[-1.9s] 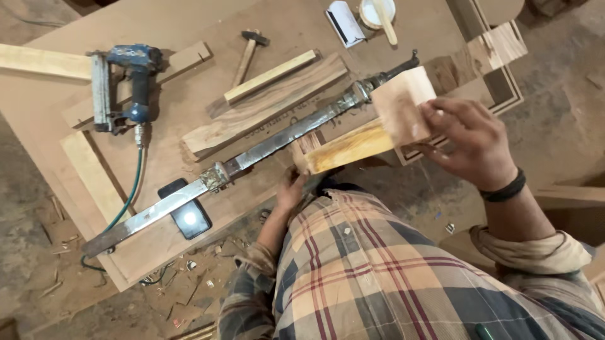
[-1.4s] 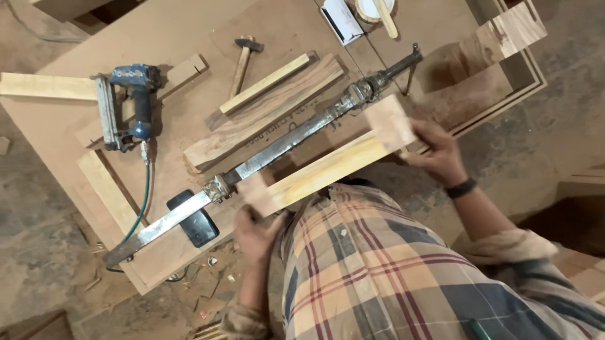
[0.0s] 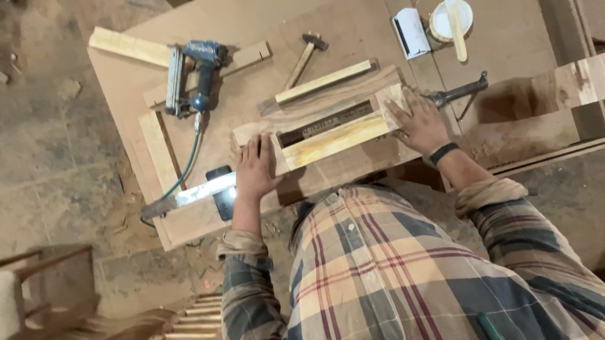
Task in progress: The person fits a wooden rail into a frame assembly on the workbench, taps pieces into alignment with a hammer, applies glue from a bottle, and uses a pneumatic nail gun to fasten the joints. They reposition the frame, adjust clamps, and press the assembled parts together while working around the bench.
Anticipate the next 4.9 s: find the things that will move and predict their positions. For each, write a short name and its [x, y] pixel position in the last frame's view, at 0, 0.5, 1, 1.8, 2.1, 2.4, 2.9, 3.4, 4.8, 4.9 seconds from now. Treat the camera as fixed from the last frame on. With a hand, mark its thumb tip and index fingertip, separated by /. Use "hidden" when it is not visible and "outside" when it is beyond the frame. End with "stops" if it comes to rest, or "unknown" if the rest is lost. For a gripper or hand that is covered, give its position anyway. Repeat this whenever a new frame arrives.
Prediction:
yellow wooden rail with end blocks: [335, 141] [336, 141] [336, 140] [335, 135] [334, 129] [334, 136] stops
pale wood strip on dark backing board: [322, 83] [322, 83] [322, 83] [311, 79] [300, 76] [284, 123] [345, 173] [345, 157] [344, 150] [343, 151]
left hand: [285, 175]/[264, 133] [284, 173]/[269, 139] [293, 174]/[273, 151] [291, 165]/[272, 144] [284, 169]/[273, 143] [293, 196]/[261, 175] [296, 196]/[304, 185] [290, 178]/[296, 173] [296, 170]/[298, 172] [298, 173]/[301, 177]
right hand: [393, 134]/[388, 101] [392, 133]/[386, 106] [397, 143]/[392, 121] [348, 89]/[346, 52] [322, 61]/[323, 48] [341, 95]/[341, 81] [407, 161]/[420, 145] [386, 154]/[389, 146] [381, 141]/[384, 127] [381, 141]/[384, 130]

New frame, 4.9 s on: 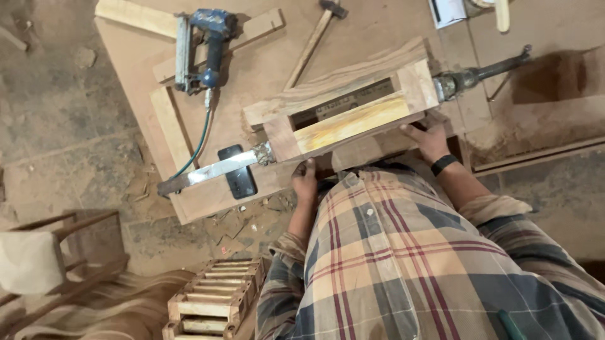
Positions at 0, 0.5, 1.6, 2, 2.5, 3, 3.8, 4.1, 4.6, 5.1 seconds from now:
yellow wooden rail with end blocks: [351, 123] [353, 123] [353, 118] [357, 117] [358, 114] [363, 114] [360, 116] [360, 117] [359, 118] [367, 114]
left hand: [312, 155]/[315, 159] [340, 147]/[332, 105] [331, 145]/[317, 108] [335, 145]/[321, 107] [338, 144]/[325, 104] [347, 143]/[335, 101] [352, 130]/[350, 99] [352, 131]/[348, 99] [348, 132]/[345, 100] [370, 116]/[357, 93]
right hand: [401, 126]/[405, 113] [398, 129]/[419, 118] [391, 113]/[377, 91] [387, 107]/[377, 89] [393, 107]/[381, 86] [424, 111]/[399, 79] [411, 109]/[399, 90] [409, 112]/[396, 90] [390, 119]/[374, 95] [312, 153]/[290, 115]

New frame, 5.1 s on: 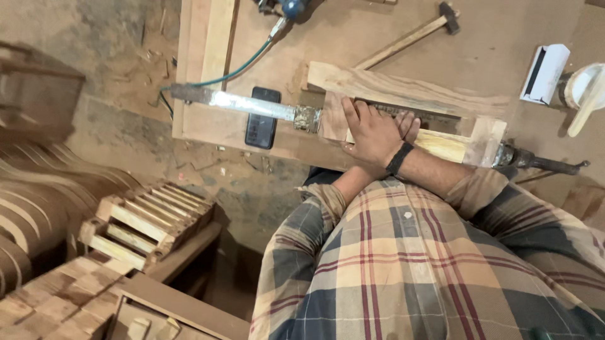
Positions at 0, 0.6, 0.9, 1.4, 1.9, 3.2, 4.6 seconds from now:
yellow wooden rail with end blocks: [423, 143] [404, 140] [400, 142] [390, 142] [391, 135] [393, 140] [402, 139]
long metal bar clamp: [305, 118] [305, 118] [302, 117] [313, 119] [297, 115] [294, 118] [292, 115]
left hand: [413, 142]/[418, 116] [397, 151]/[405, 128] [380, 148]/[401, 121] [374, 144]/[393, 119] [372, 143]/[394, 114] [377, 149]/[398, 118] [404, 157]/[418, 122]
right hand: [345, 146]/[349, 100] [381, 134]/[381, 117] [542, 170]/[540, 167] [548, 204]/[558, 198] [559, 137]/[567, 128] [528, 177]/[543, 169] [403, 52]/[407, 37]

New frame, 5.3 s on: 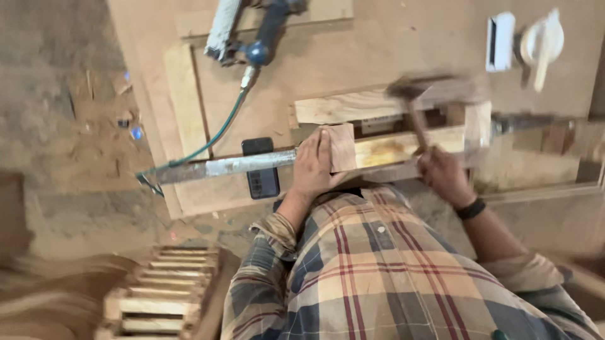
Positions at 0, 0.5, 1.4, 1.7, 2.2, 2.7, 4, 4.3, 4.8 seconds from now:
yellow wooden rail with end blocks: [406, 146] [404, 141] [390, 134] [392, 135] [409, 148] [418, 160] [395, 132] [398, 133] [405, 139]
long metal bar clamp: [284, 158] [284, 158] [284, 158] [284, 158] [277, 160] [278, 156] [290, 169] stops
wooden-handled hammer: [417, 123] [377, 161] [458, 151] [476, 135] [398, 180] [393, 196] [445, 210] [446, 243] [406, 218]
left hand: [348, 169]/[324, 131] [343, 165]/[319, 127] [337, 157]/[328, 120] [339, 158]/[329, 121] [337, 173]/[316, 140] [349, 181]/[328, 153] [341, 157]/[337, 116] [331, 162]/[349, 127] [350, 164]/[353, 123]
right hand: [422, 158]/[420, 157] [400, 187]/[404, 181] [457, 178]/[461, 176] [470, 163]/[475, 166] [406, 210]/[413, 215] [404, 225]/[413, 229] [430, 226]/[424, 225] [426, 238]/[421, 238] [398, 253]/[414, 235]

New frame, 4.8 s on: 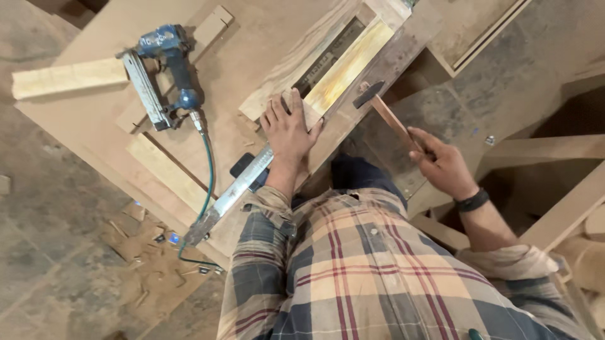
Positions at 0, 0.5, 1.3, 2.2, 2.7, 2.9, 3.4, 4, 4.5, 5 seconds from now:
yellow wooden rail with end blocks: [348, 68] [343, 60] [336, 56] [352, 60] [352, 62] [351, 61] [348, 62] [334, 64] stops
wooden-handled hammer: [394, 123] [346, 55] [298, 38] [391, 79] [432, 27] [405, 49] [394, 60] [297, 10] stops
blue pneumatic nail gun: [164, 74] [164, 74] [164, 74] [164, 74] [164, 74] [164, 74] [164, 74] [164, 74] [164, 74] [195, 76]
left hand: [320, 121]/[294, 88] [323, 122]/[280, 97] [320, 122]/[275, 100] [315, 126]/[272, 99] [311, 126]/[271, 97] [311, 128]/[269, 99] [310, 129]/[270, 101] [268, 163]/[251, 157] [269, 208]/[266, 208] [276, 191]/[269, 199]
right hand: [414, 156]/[415, 131] [392, 47]/[373, 36] [338, 30]/[311, 27] [410, 105]/[422, 108] [430, 62]/[438, 60] [416, 78]/[426, 80] [409, 85]/[416, 82] [331, 37]/[322, 23] [184, 62]/[187, 64] [203, 27]/[206, 30]

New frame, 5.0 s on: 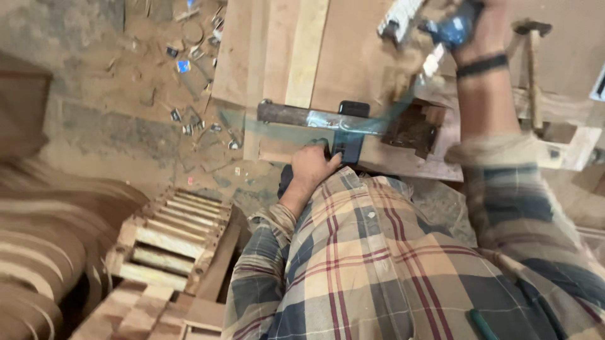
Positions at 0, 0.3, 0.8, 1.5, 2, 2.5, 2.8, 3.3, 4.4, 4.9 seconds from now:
yellow wooden rail with end blocks: [529, 147] [529, 147] [529, 147] [529, 147] [529, 147] [529, 147] [529, 147] [529, 147] [539, 161] [531, 161]
blue pneumatic nail gun: [440, 19] [576, 135] [485, 187] [493, 160] [491, 165] [498, 155] [508, 150] outside [603, 186] [604, 191]
left hand: [339, 155]/[325, 152] [326, 154]/[319, 150] [297, 145]/[300, 144] [300, 145]/[304, 144] [301, 145]/[305, 145] [301, 144]/[305, 144] [301, 144]/[305, 144] [347, 164]/[345, 160] [458, 161]/[461, 157] [454, 160]/[458, 156]
right hand: outside [589, 153]/[581, 154] [477, 207]/[481, 200] [482, 181]/[486, 171] [484, 185]/[493, 180] [486, 175]/[494, 171] [494, 171]/[500, 163] [593, 201]/[582, 209] [585, 185]/[579, 201] [586, 192]/[579, 209]

